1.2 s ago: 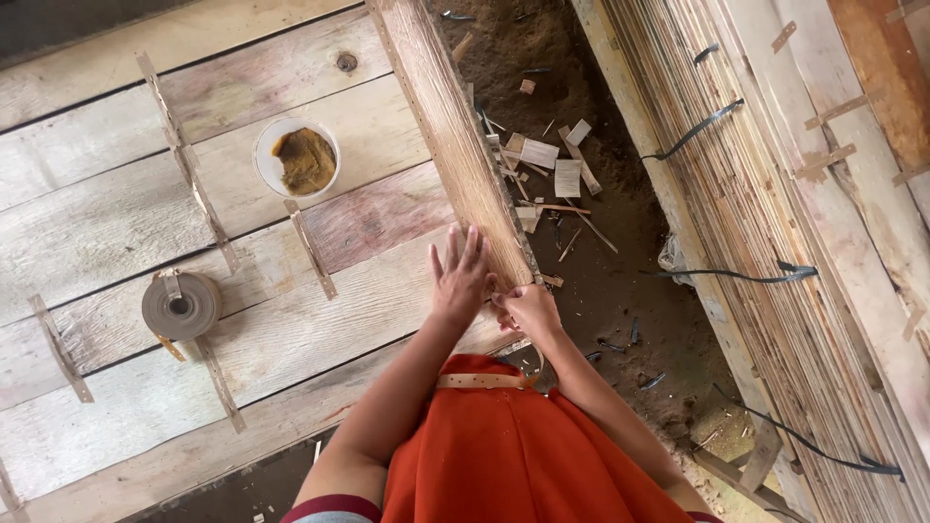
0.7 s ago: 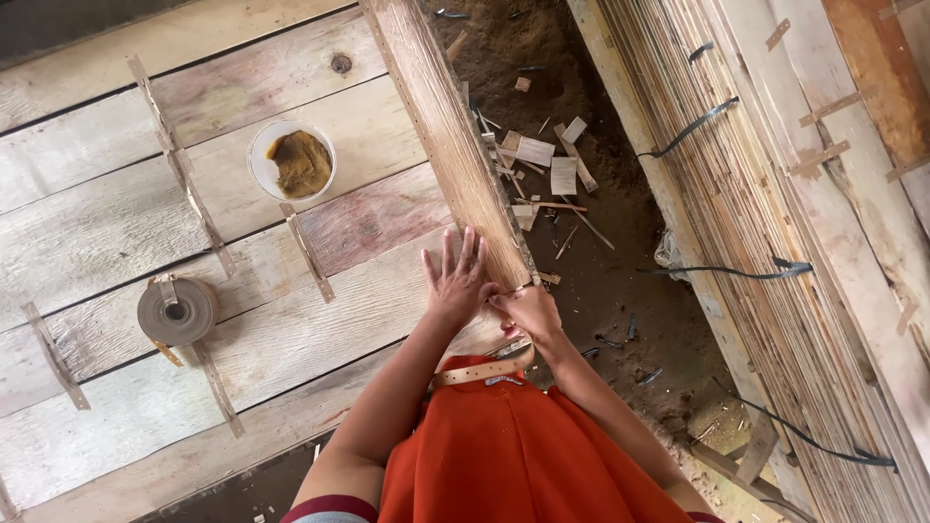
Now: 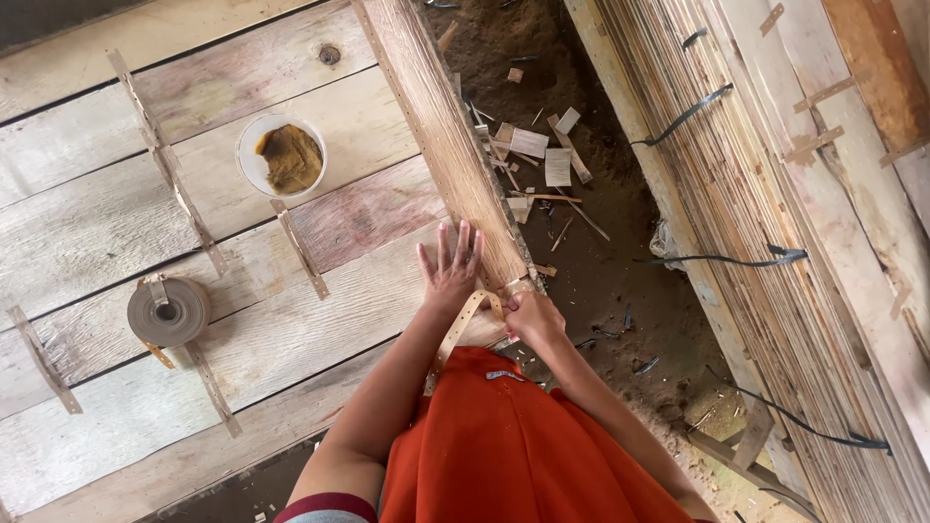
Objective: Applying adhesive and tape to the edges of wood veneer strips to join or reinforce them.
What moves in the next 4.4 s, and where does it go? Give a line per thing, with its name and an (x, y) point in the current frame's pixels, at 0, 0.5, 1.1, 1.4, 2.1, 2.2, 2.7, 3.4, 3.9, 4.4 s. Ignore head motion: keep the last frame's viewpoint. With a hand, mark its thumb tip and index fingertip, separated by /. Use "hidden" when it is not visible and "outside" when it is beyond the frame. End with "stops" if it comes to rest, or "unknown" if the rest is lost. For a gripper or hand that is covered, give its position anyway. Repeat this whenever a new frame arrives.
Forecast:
perforated brown paper tape strip: (465, 312) (463, 306) (547, 174) (527, 145) (467, 58) hidden hidden hidden (424, 21) (444, 64)
left hand: (472, 282)/(482, 234) (488, 297)/(477, 230) (479, 281)/(479, 230) (482, 276)/(479, 234) (455, 217)/(437, 176) (443, 195)/(425, 156) (430, 149)/(405, 107) (422, 146)/(403, 110) (412, 161)/(395, 111) (415, 167)/(421, 123)
right hand: (507, 320)/(503, 323) (491, 322)/(487, 331) (485, 273)/(515, 224) (486, 304)/(525, 244) (457, 92)/(485, 32) (427, 134)/(463, 50) (370, 59)/outside (370, 55)/outside (398, 116)/(427, 26) (417, 152)/(445, 70)

